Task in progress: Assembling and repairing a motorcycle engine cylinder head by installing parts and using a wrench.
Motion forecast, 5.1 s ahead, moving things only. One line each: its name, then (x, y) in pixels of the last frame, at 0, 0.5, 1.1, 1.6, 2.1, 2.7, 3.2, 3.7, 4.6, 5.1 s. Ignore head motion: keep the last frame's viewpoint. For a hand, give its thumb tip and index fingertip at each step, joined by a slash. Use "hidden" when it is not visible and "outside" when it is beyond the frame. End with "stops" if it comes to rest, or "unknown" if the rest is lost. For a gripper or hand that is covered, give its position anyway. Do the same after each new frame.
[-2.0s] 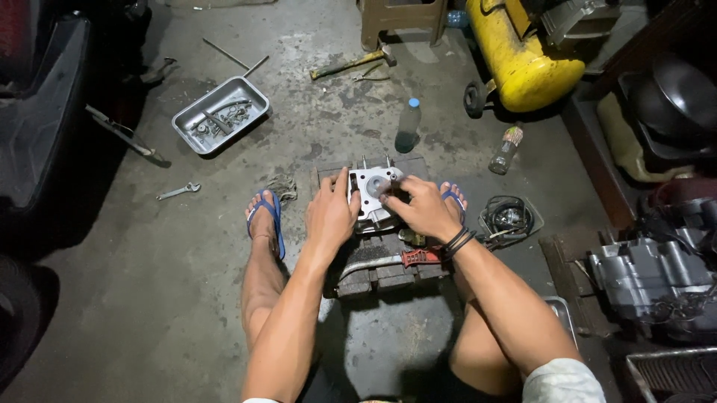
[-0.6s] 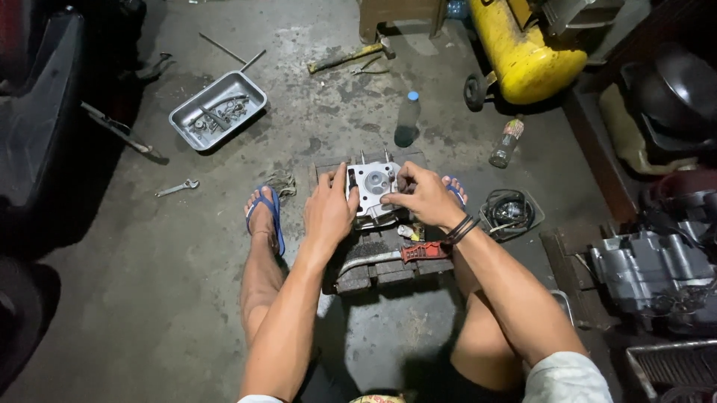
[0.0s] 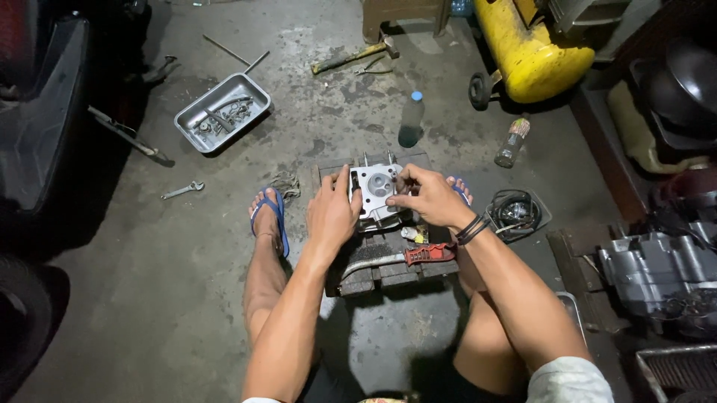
right hand: (388, 200)/(401, 189) (395, 199)/(394, 184) (400, 193)/(391, 182) (398, 195)/(390, 184) (401, 194)/(394, 188) (398, 196)/(392, 191) (399, 191)/(393, 187) (388, 200)/(404, 181) (403, 192)/(400, 176) (394, 191)/(395, 180)

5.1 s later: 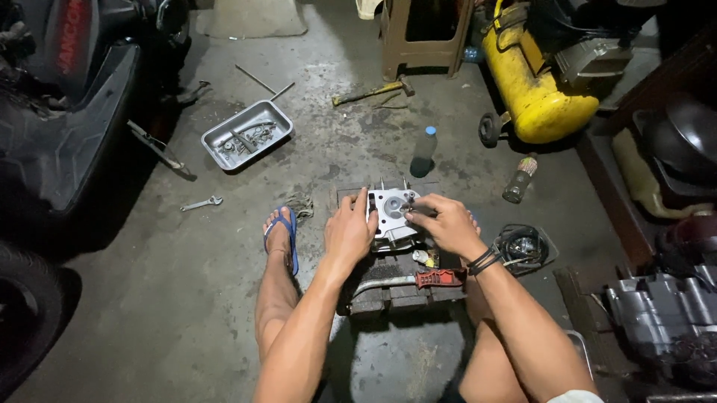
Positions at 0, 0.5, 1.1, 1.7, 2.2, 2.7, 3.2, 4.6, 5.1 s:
right hand: (408, 215)/(409, 205) (406, 219)/(411, 210) (413, 220)/(408, 217) (393, 223)/(414, 210) (405, 221)/(411, 207) (411, 216)/(402, 211) (413, 221)/(411, 221) (407, 218)/(407, 216) (397, 221)/(420, 207)

